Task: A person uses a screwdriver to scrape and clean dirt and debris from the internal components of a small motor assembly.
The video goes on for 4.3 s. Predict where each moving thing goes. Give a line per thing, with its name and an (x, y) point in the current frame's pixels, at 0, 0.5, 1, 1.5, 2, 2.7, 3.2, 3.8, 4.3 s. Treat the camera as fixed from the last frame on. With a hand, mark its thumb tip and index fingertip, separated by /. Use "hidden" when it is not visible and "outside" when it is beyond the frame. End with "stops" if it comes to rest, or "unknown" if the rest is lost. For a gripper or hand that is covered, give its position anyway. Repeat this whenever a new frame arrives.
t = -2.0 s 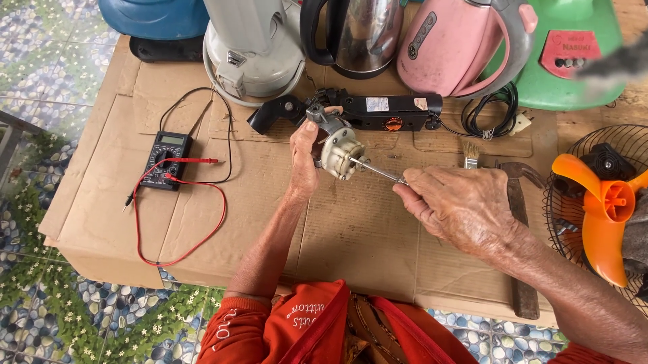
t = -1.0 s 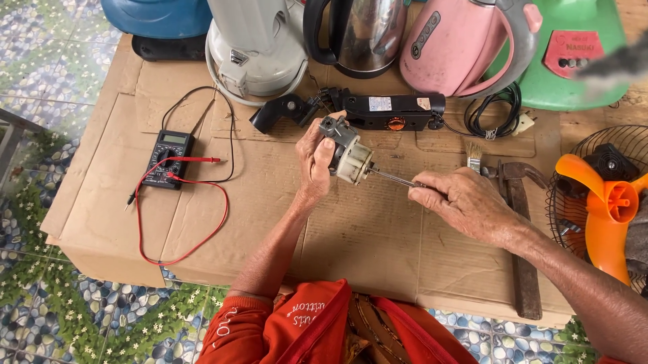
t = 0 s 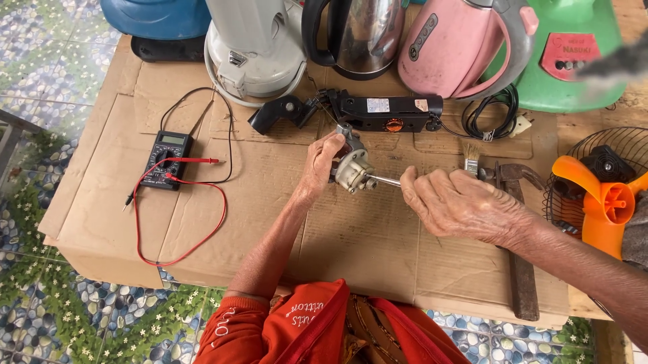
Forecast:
small metal motor assembly with cream plastic gearbox: (350, 167) (353, 167) (346, 159) (343, 157) (346, 158) (349, 159) (344, 158) stops
screwdriver with translucent dark handle: (399, 184) (406, 180) (402, 192) (393, 205) (394, 207) (407, 189) (387, 179) (402, 171) (394, 190)
left hand: (344, 136)/(355, 142) (348, 135)/(364, 143) (323, 134)/(349, 118) (315, 144)/(339, 116) (323, 150)/(348, 118) (334, 143)/(349, 123) (330, 132)/(343, 123) (324, 124)/(347, 121) (312, 131)/(339, 116)
right hand: (421, 197)/(412, 171) (426, 187)/(410, 167) (406, 197)/(397, 195) (403, 202)/(392, 222) (403, 206)/(393, 224) (411, 195)/(418, 198) (413, 189)/(407, 174) (416, 181)/(413, 165) (404, 189)/(393, 187)

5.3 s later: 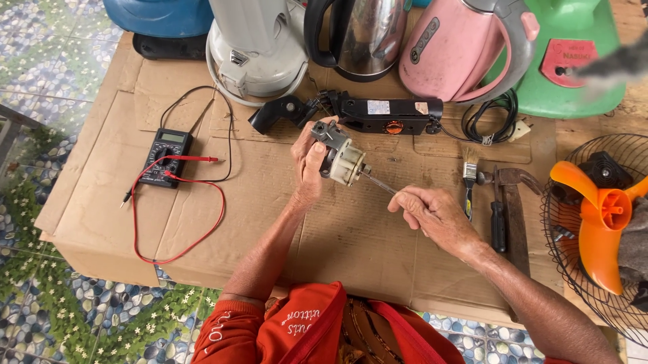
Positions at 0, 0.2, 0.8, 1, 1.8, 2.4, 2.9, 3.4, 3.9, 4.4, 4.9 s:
screwdriver with translucent dark handle: (395, 193) (400, 189) (391, 183) (395, 176) (382, 168) (370, 177) (378, 168) (375, 172) (376, 176) (382, 175) (381, 175)
left hand: (321, 145)/(337, 120) (328, 143)/(344, 124) (329, 134)/(344, 131) (332, 134)/(349, 141) (329, 140)/(340, 136) (331, 138)/(343, 139) (333, 140)/(344, 144) (336, 141)/(345, 146) stops
right hand: (402, 193)/(395, 208) (400, 188)/(403, 200) (406, 189)/(401, 180) (412, 175)/(410, 171) (367, 165)/(369, 164) (368, 176)/(368, 168) (369, 165)/(373, 167) (368, 171)/(373, 167) (371, 176)/(372, 171) stops

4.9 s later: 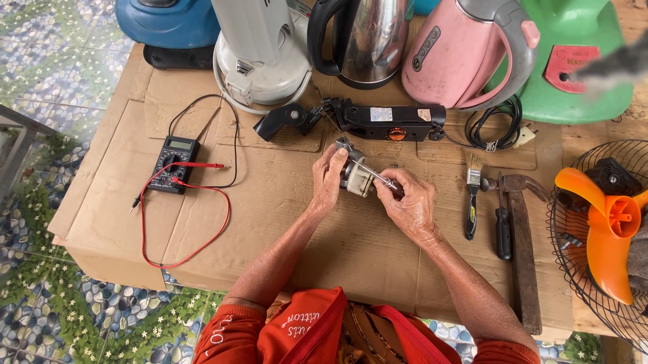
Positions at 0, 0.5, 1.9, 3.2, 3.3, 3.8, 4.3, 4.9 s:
small metal motor assembly with cream plastic gearbox: (354, 173) (355, 173) (342, 163) (345, 156) (347, 157) (363, 162) (357, 164) (354, 167)
screwdriver with translucent dark handle: (386, 181) (385, 184) (410, 163) (409, 154) (410, 152) (422, 145) (399, 161) (400, 162)
left hand: (343, 149)/(352, 152) (344, 152)/(353, 157) (321, 140)/(342, 142) (316, 133)/(351, 136) (320, 134)/(353, 137) (350, 152)/(377, 151) (326, 151)/(378, 152) (325, 157)/(379, 150)
right hand: (378, 179)/(380, 178) (377, 185)/(381, 179) (405, 168)/(410, 164) (418, 159)/(411, 151) (419, 159)/(414, 149) (427, 154)/(423, 149) (401, 168)/(404, 156) (402, 168)/(404, 155)

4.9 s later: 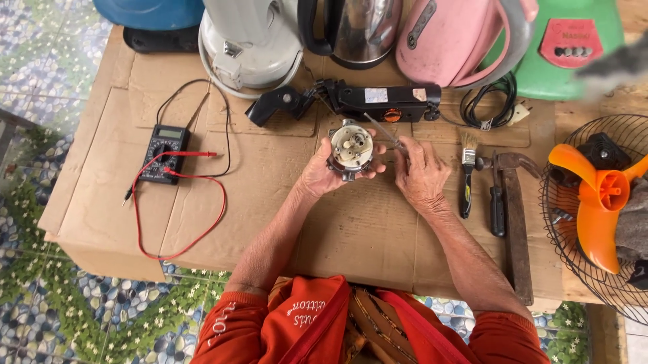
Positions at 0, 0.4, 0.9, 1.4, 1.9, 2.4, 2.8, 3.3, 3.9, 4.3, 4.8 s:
small metal motor assembly with cream plastic gearbox: (350, 150) (345, 136) (333, 120) (331, 123) (335, 125) (342, 129) (343, 131) (356, 131) (357, 135) stops
screwdriver with translucent dark handle: (397, 144) (399, 139) (406, 165) (391, 167) (397, 176) (407, 181) (408, 185) (417, 180) (415, 189) (414, 184) (415, 177)
left hand: (321, 140)/(375, 132) (320, 135)/(360, 114) (312, 134)/(344, 92) (321, 148)/(330, 89) (331, 148)/(324, 90) (349, 156)/(341, 96) (370, 167)/(347, 99) (375, 152)/(358, 100) (322, 136)/(358, 102) (332, 111)/(362, 108) (337, 116)/(363, 119)
right hand: (398, 149)/(400, 136) (405, 145)/(405, 137) (420, 170)/(408, 165) (397, 172)/(392, 169) (398, 183)/(399, 173) (405, 188)/(405, 173) (412, 196)/(403, 195) (419, 186)/(411, 177) (419, 191)/(411, 205) (413, 187)/(410, 203) (418, 182)/(424, 194)

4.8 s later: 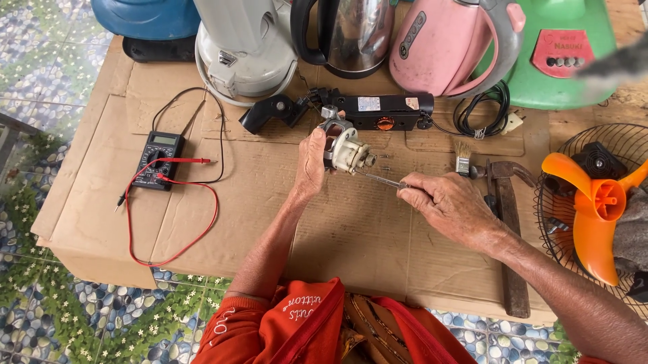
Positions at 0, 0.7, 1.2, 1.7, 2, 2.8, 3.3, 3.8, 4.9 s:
screwdriver with translucent dark handle: (400, 185) (394, 180) (385, 181) (386, 177) (394, 185) (379, 205) (382, 204) (387, 208) (404, 200)
left hand: (320, 124)/(348, 127) (324, 131)/(343, 135) (327, 131)/(343, 137) (316, 125)/(341, 123) (308, 125)/(340, 116) (308, 135)/(333, 114) (306, 132)/(331, 110) (318, 139)/(326, 106) (330, 135)/(353, 134)
right hand: (402, 190)/(409, 202) (416, 199)/(414, 186) (413, 190)/(409, 177) (401, 186)/(402, 170) (410, 191)/(404, 176) (390, 204)/(372, 205) (391, 207)/(376, 208) (393, 213)/(378, 217) (403, 210)/(403, 211)

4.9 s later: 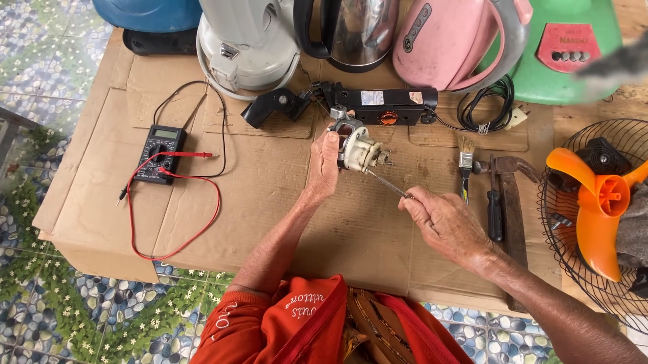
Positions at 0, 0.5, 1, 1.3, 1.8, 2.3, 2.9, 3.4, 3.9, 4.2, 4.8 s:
small metal motor assembly with cream plastic gearbox: (354, 146) (355, 149) (355, 156) (357, 162) (352, 149) (348, 147) (348, 146) (339, 139) (333, 142) (332, 143) (332, 149)
screwdriver with translucent dark handle: (406, 195) (405, 190) (398, 186) (391, 189) (415, 182) (395, 205) (385, 225) (381, 209) (364, 212) (365, 215) (370, 221)
left hand: (333, 129)/(355, 129) (333, 127)/(358, 132) (338, 130)/(361, 135) (341, 132)/(364, 141) (325, 120)/(360, 120) (323, 122)/(350, 110) (324, 129)/(348, 108) (307, 122)/(344, 107) (303, 128)/(331, 104) (303, 131)/(326, 102) (314, 149)/(323, 107)
right hand: (405, 205)/(405, 206) (411, 203)/(418, 202) (419, 195)/(420, 183) (417, 194)/(415, 180) (417, 198)/(415, 172) (404, 209)/(390, 212) (394, 221)/(377, 234) (389, 205)/(369, 215) (368, 216)/(354, 223) (370, 218)/(355, 226) (376, 224)/(361, 231)

